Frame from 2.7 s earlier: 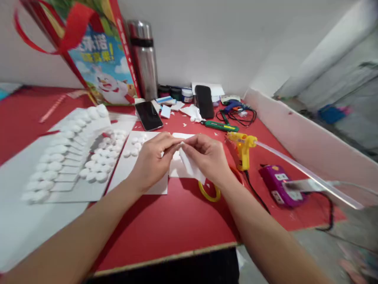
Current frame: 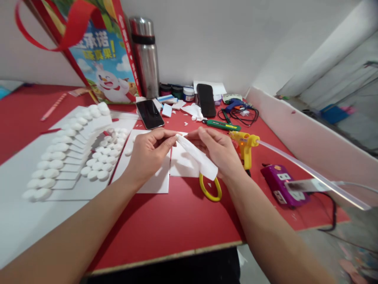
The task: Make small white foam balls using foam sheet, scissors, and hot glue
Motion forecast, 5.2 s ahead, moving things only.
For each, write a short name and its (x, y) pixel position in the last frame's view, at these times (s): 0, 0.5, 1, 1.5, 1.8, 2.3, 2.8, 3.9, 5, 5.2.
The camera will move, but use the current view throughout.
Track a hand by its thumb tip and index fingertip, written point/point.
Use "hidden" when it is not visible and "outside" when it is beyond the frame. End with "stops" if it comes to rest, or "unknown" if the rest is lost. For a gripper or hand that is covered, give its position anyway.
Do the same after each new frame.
white foam strip rolled into a ball: (197, 157) (192, 154) (197, 157) (200, 166) (191, 163) (195, 166) (193, 157) (184, 144) (190, 148) (187, 142)
left hand: (178, 137)/(181, 137) (183, 143)/(184, 146) (182, 142)/(185, 142) (183, 144)/(187, 146) (183, 144)/(185, 145) (183, 145)/(186, 146) (183, 144)/(185, 145) (182, 143)/(189, 142) (180, 142)/(185, 142) (180, 142)/(184, 143)
right hand: (197, 127)/(192, 138) (180, 143)/(184, 149) (191, 129)/(188, 143) (186, 146)/(186, 147) (181, 149)/(186, 146) (180, 144)/(184, 151) (181, 144)/(184, 153) (181, 142)/(180, 151) (181, 141)/(184, 146) (180, 140)/(186, 148)

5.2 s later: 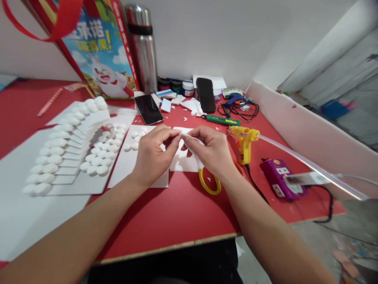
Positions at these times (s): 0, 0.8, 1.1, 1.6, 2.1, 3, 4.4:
white foam strip rolled into a ball: (187, 136) (184, 137) (194, 144) (192, 147) (187, 139) (184, 138) (183, 136)
right hand: (180, 134)/(186, 142) (182, 137)/(183, 142) (189, 130)/(186, 145) (184, 133)/(179, 135) (188, 128)/(188, 134) (181, 137)/(182, 147) (183, 138)/(182, 150)

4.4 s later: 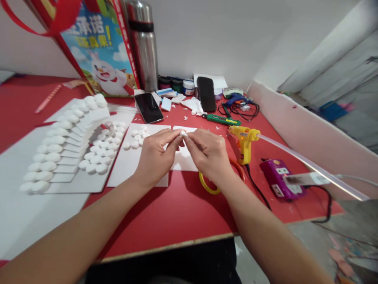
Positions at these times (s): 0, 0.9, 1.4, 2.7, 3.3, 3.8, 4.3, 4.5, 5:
left hand: (187, 137)/(190, 141) (183, 135)/(183, 145) (187, 135)/(191, 135) (187, 134)/(187, 134) (186, 138)/(194, 132) (186, 137)/(193, 141) (185, 136)/(188, 140) (184, 138)/(191, 131) (186, 139)/(189, 147)
right hand: (184, 137)/(182, 149) (183, 136)/(185, 141) (184, 134)/(187, 142) (182, 133)/(188, 136) (186, 133)/(190, 140) (182, 136)/(188, 143) stops

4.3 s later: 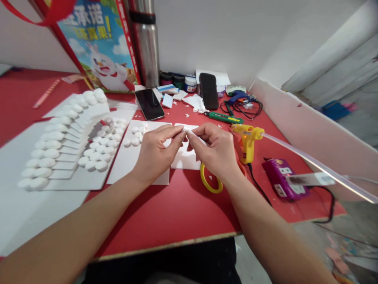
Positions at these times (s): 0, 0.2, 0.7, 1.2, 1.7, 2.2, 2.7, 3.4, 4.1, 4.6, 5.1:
white foam strip rolled into a ball: (187, 130) (188, 129) (186, 133) (184, 132) (181, 133) (182, 127) (178, 128) (180, 128) (183, 126) (184, 133) (183, 130)
left hand: (188, 134)/(191, 137) (187, 136)/(194, 129) (189, 136)/(192, 145) (185, 132)/(187, 135) (186, 133)/(188, 136) (182, 131)/(188, 129) (184, 129)/(185, 129) (182, 130)/(185, 128) (181, 132)/(187, 123) (186, 134)/(192, 137) (186, 132)/(187, 130)
right hand: (185, 132)/(190, 140) (185, 131)/(189, 139) (185, 135)/(188, 140) (182, 131)/(191, 152) (181, 134)/(181, 141) (179, 127)/(180, 141) (174, 127)/(179, 141) (180, 129)/(180, 134) (183, 128)/(183, 134) (183, 133)/(186, 140) (184, 132)/(187, 139)

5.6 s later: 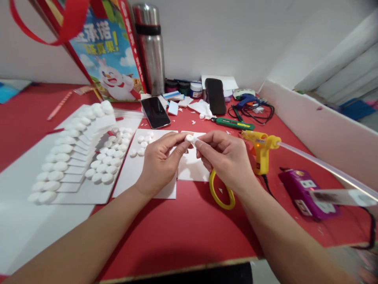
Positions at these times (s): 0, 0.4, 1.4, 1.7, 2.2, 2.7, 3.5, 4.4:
white foam strip rolled into a ball: (191, 139) (191, 140) (188, 142) (189, 144) (194, 146) (194, 147) (190, 143) (190, 149)
left hand: (191, 143)/(195, 135) (190, 145)/(198, 139) (188, 143)/(195, 144) (191, 146)/(195, 142) (191, 145)/(198, 142) (190, 146)/(201, 142) (193, 145)/(195, 140) (195, 152)/(197, 146)
right hand: (192, 140)/(198, 151) (190, 142)/(193, 150) (190, 147)/(189, 156) (193, 148)/(191, 154) (202, 128)/(197, 144) (194, 140)/(198, 148) (194, 146)/(194, 151) (196, 150)/(195, 157)

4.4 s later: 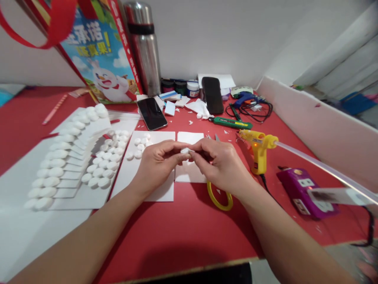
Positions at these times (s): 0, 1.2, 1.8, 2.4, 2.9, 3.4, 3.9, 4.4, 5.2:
white foam strip rolled into a ball: (186, 151) (179, 153) (184, 147) (187, 148) (181, 142) (174, 135) stops
yellow hot glue gun: (259, 144) (259, 144) (259, 145) (260, 146) (309, 153) (221, 140) (213, 146) stops
left hand: (191, 154)/(193, 148) (184, 155)/(187, 159) (189, 149)/(188, 150) (191, 151)/(191, 149) (186, 143)/(183, 146) (176, 137)/(176, 136) stops
right hand: (192, 152)/(191, 159) (199, 137)/(198, 148) (217, 139)/(216, 148) (254, 158)/(258, 157) (262, 161)/(261, 159) (204, 153)/(211, 170) (200, 157)/(211, 173) (198, 159)/(210, 174) (202, 157)/(211, 172)

